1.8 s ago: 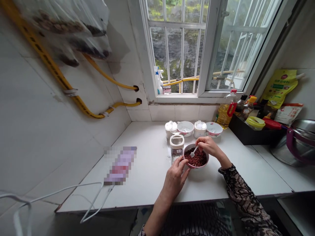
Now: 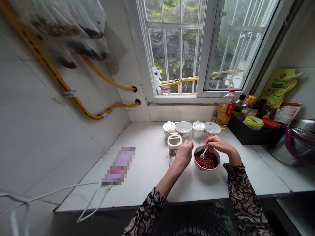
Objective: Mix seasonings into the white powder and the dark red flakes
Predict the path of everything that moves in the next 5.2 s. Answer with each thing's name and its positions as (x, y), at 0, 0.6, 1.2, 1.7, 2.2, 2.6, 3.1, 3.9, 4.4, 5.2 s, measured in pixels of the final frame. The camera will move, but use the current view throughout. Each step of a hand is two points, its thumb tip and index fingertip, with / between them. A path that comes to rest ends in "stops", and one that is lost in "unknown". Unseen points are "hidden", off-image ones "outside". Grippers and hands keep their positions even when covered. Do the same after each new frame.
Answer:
small white plastic spoon: (204, 153) (203, 152) (192, 148) (191, 149) (187, 137) (183, 138) (187, 149) (189, 143) (179, 138) (187, 150)
bowl of dark red flakes: (206, 159) (206, 159) (190, 157) stops
left hand: (191, 147)/(193, 149) (201, 167)/(199, 164) (184, 165)/(182, 161) stops
right hand: (208, 146)/(206, 148) (206, 145)/(204, 147) (198, 143)/(195, 144) (198, 142)/(195, 143) (196, 134)/(194, 134) (193, 136)/(190, 138) (193, 143)/(190, 145) (197, 138)/(195, 138) (186, 137)/(183, 139) (192, 144)/(189, 146)

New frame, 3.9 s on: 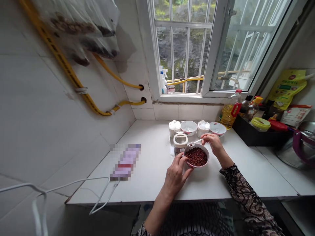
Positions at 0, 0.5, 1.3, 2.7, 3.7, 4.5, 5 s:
small white plastic spoon: (195, 142) (185, 137) (193, 149) (188, 136) (194, 148) (186, 138) (192, 151)
right hand: (203, 137)/(201, 138) (193, 136)/(190, 138) (198, 143)/(195, 145) (198, 136)/(194, 138) (202, 141)/(199, 142) (194, 138)/(190, 140) (197, 143)/(193, 146)

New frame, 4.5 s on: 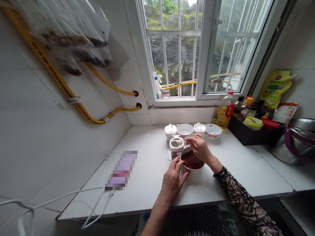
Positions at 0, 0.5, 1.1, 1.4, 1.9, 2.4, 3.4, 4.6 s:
small white plastic spoon: (182, 141) (189, 154) (191, 150) (191, 144) (182, 140) (189, 152) (192, 150) (191, 145)
right hand: (190, 141)/(186, 143) (193, 146)/(190, 149) (199, 142)/(196, 143) (199, 139)/(196, 139) (191, 140)/(187, 142) (194, 145)/(191, 147) (199, 143)/(196, 144) (199, 139)/(196, 140)

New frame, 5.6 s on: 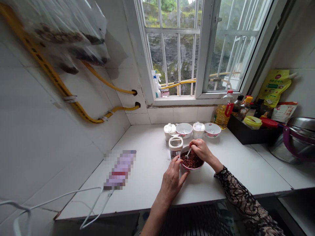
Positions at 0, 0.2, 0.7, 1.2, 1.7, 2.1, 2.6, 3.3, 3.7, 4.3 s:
small white plastic spoon: (188, 153) (191, 151) (191, 149) (181, 139) (190, 150) (189, 151) (190, 148) (179, 140) (190, 152) (190, 150)
right hand: (193, 146)/(190, 149) (197, 143)/(194, 144) (198, 141)/(195, 143) (189, 139)/(186, 140) (195, 142)/(192, 145) (196, 143)/(193, 144) (198, 141)/(195, 142) (189, 140)/(184, 142) (194, 144)/(191, 147) (197, 142)/(194, 143)

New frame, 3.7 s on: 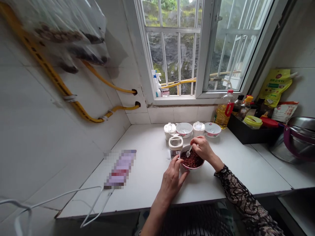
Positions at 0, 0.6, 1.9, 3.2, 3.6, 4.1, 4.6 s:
small white plastic spoon: (190, 151) (190, 149) (186, 152) (189, 150) (186, 137) (187, 139) (188, 151)
right hand: (194, 143)/(191, 146) (197, 141)/(194, 142) (192, 145)/(188, 147) (197, 142)/(194, 143) (195, 134)/(193, 134) (195, 137)/(191, 139) (195, 143)/(191, 145)

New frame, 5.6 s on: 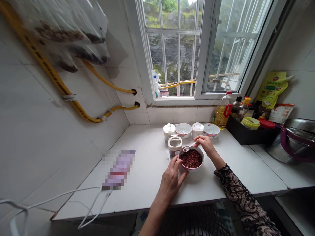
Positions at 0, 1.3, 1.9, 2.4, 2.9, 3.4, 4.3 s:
small white plastic spoon: (189, 147) (189, 150) (189, 145) (181, 139) (187, 154) (189, 151) (188, 149)
right hand: (197, 140)/(194, 141) (196, 142)/(193, 144) (197, 140)/(194, 140) (190, 139)/(186, 141) (192, 146)/(188, 149) (196, 143)/(193, 144) (194, 143)/(190, 146)

